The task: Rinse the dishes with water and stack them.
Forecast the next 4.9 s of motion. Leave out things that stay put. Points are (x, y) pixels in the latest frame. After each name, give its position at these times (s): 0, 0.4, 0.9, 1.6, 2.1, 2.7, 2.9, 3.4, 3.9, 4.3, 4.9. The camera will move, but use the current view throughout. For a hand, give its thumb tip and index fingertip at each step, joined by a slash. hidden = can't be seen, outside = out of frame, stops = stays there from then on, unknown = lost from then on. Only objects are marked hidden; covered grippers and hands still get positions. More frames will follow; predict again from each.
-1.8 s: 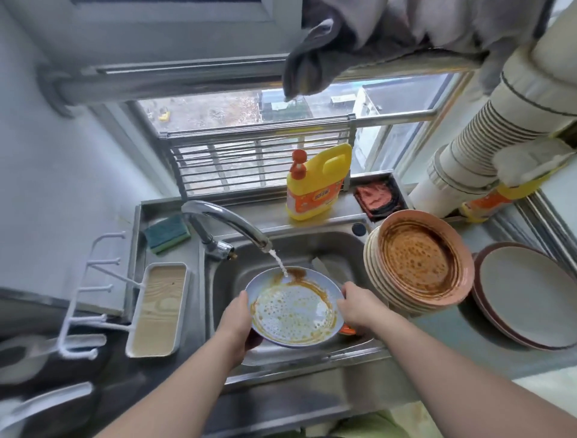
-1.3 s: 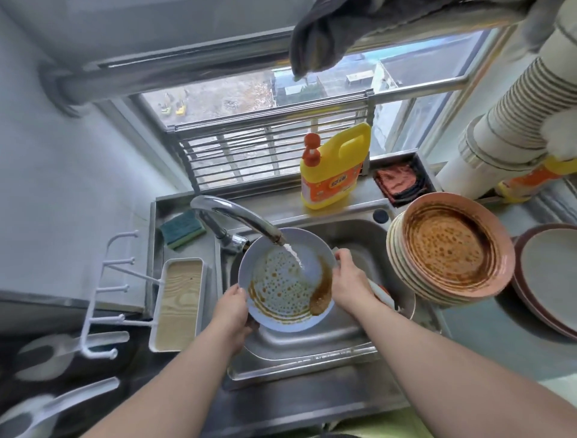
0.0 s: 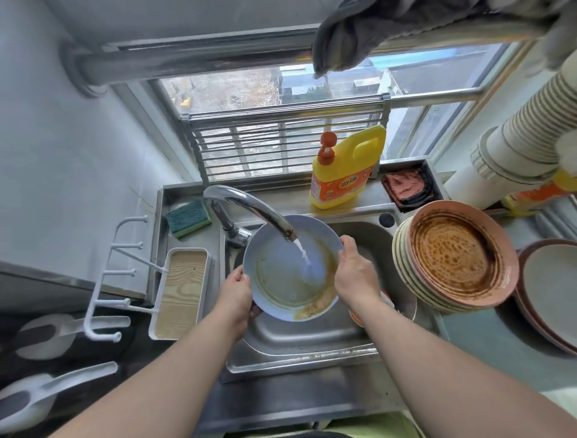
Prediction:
blue plate: (294, 267) (323, 277) (303, 277) (323, 277) (330, 295) (321, 287) (320, 277) (305, 272) (288, 281) (298, 292) (320, 282)
left hand: (245, 276)/(260, 267) (287, 293)/(292, 285) (252, 265)/(267, 260) (293, 288)/(298, 285) (307, 323)/(310, 331) (276, 266)/(285, 281) (272, 266)/(287, 264) (260, 267)/(270, 261) (247, 262)/(253, 262) (257, 270)/(262, 277) (279, 293)/(283, 284)
right hand: (345, 251)/(341, 247) (365, 240)/(358, 238) (352, 275)/(348, 272) (370, 243)/(363, 248) (365, 253)/(368, 264) (371, 282)/(359, 276) (369, 267)/(360, 259) (345, 257)/(334, 254) (322, 271)/(309, 272) (332, 288)/(325, 290) (359, 245)/(346, 247)

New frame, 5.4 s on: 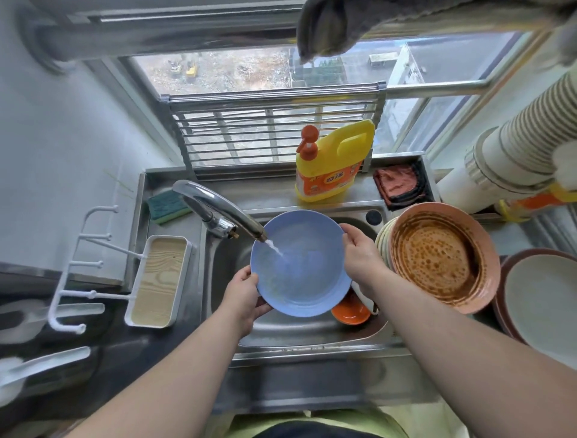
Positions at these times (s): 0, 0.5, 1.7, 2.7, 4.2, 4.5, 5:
blue plate: (301, 263) (291, 247) (297, 249) (295, 286) (279, 260) (277, 262) (255, 270)
left hand: (257, 275)/(262, 266) (242, 252)/(250, 241) (262, 265)/(261, 256) (257, 285)/(263, 288) (265, 248)/(286, 253) (251, 263)/(265, 259) (217, 288)/(231, 281)
right hand: (343, 232)/(333, 226) (340, 229)/(329, 228) (340, 224)/(328, 219) (344, 265)/(339, 279) (302, 270)/(298, 260) (323, 263)/(319, 260) (284, 248)/(281, 248)

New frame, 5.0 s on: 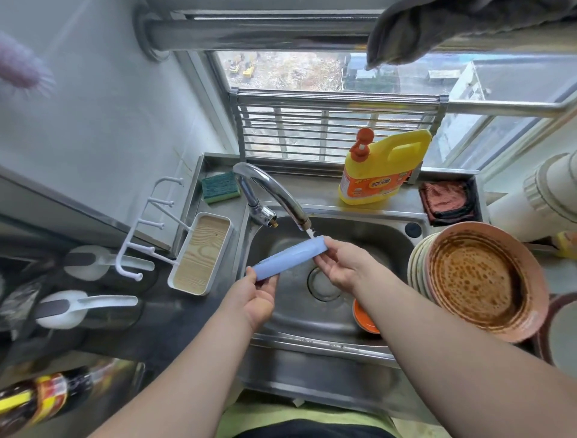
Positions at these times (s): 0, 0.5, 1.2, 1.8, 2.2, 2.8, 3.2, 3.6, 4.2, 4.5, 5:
blue plate: (289, 258) (331, 250) (333, 267) (303, 274) (325, 262) (315, 272) (298, 261) (295, 267) (300, 270) (326, 281) (312, 279)
left hand: (253, 268)/(266, 265) (284, 244)/(303, 247) (281, 257)/(304, 262) (272, 273)/(288, 277) (282, 234)/(290, 243) (269, 250)/(286, 255) (254, 264)/(277, 277) (263, 284)/(262, 261) (261, 264)/(274, 264) (271, 260)/(299, 272) (266, 239)/(285, 256)
right hand: (320, 243)/(317, 242) (370, 244)/(363, 246) (389, 240)/(372, 254) (334, 238)/(337, 262) (379, 262)/(361, 264) (361, 246)/(349, 258) (330, 228)/(328, 238) (332, 261)/(331, 249) (342, 232)/(335, 249) (371, 246)/(358, 258) (363, 257)/(350, 264)

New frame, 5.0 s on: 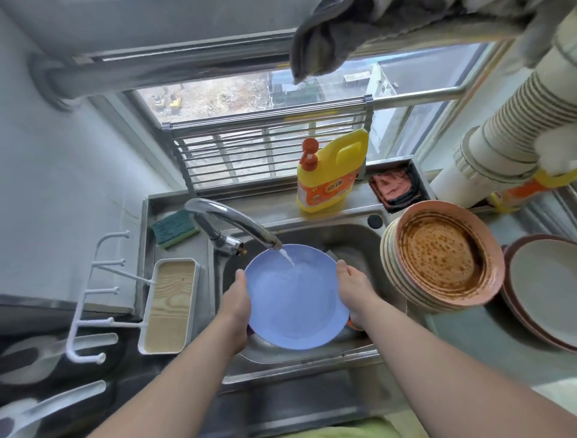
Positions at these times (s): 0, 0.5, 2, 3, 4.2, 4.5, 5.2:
blue plate: (296, 296) (287, 278) (335, 292) outside (569, 293) stops
pink plate: (449, 254) (449, 254) (449, 254) (449, 254) (453, 253) (449, 245) (287, 298)
left hand: (238, 269)/(263, 281) (222, 269)/(257, 271) (313, 325)/(323, 321) (545, 304)/(533, 284) (403, 251)/(394, 245) (394, 255)/(389, 251) (250, 277)/(254, 281)
right hand: (338, 260)/(328, 270) (332, 243)/(321, 252) (364, 244)/(366, 261) outside (497, 251)/(499, 241) (516, 233)/(514, 219) (326, 291)/(326, 301)

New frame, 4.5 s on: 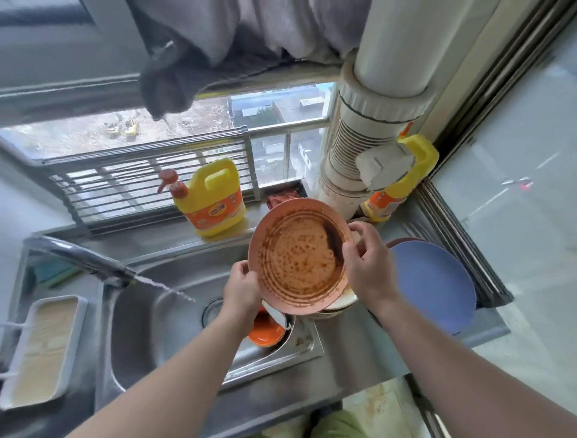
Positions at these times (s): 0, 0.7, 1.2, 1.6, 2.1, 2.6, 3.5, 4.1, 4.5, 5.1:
pink plate: (300, 256) (168, 324) (167, 309) (196, 300) (204, 310) (174, 313) (179, 292) (209, 292) (209, 313) (168, 313)
left hand: (261, 270)/(261, 266) (121, 307)/(126, 311) (121, 326)/(120, 311) (144, 305)/(160, 312) (151, 300)/(160, 309) (114, 294)/(121, 305) (147, 312)/(150, 303) (189, 318)/(196, 308) (172, 324)/(184, 323) (111, 299)/(122, 302)
right hand: (348, 241)/(346, 229) (213, 312)/(217, 322) (214, 282)/(214, 287) (243, 268)/(241, 274) (250, 289)/(253, 299) (225, 302)/(226, 303) (219, 271)/(212, 264) (220, 261)/(222, 248) (248, 278)/(249, 290) (213, 298)/(212, 310)

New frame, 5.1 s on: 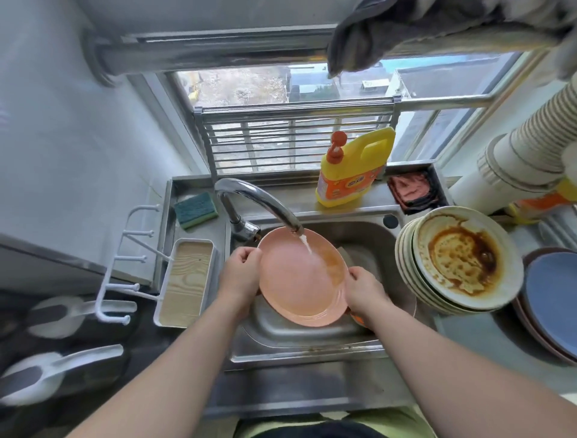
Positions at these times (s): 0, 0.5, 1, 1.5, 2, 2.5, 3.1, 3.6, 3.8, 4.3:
pink plate: (303, 275) (292, 266) (316, 257) (341, 265) (344, 288) (321, 286) (282, 274) (327, 254) (345, 262) (331, 268)
left hand: (260, 251)/(266, 255) (245, 265)/(251, 259) (271, 272)/(272, 267) (310, 280)/(317, 282) (303, 318)/(317, 317) (274, 264)/(285, 273) (229, 273)/(231, 266) (278, 264)/(287, 260) (304, 253)/(310, 266) (283, 241)/(292, 248)
right hand: (343, 270)/(339, 281) (339, 249)/(331, 249) (361, 231)/(354, 231) (380, 226)/(373, 228) (380, 247)/(382, 253) (365, 283)/(365, 279) (326, 241)/(327, 257) (367, 212)/(365, 221) (392, 218)/(389, 236) (385, 262)/(380, 273)

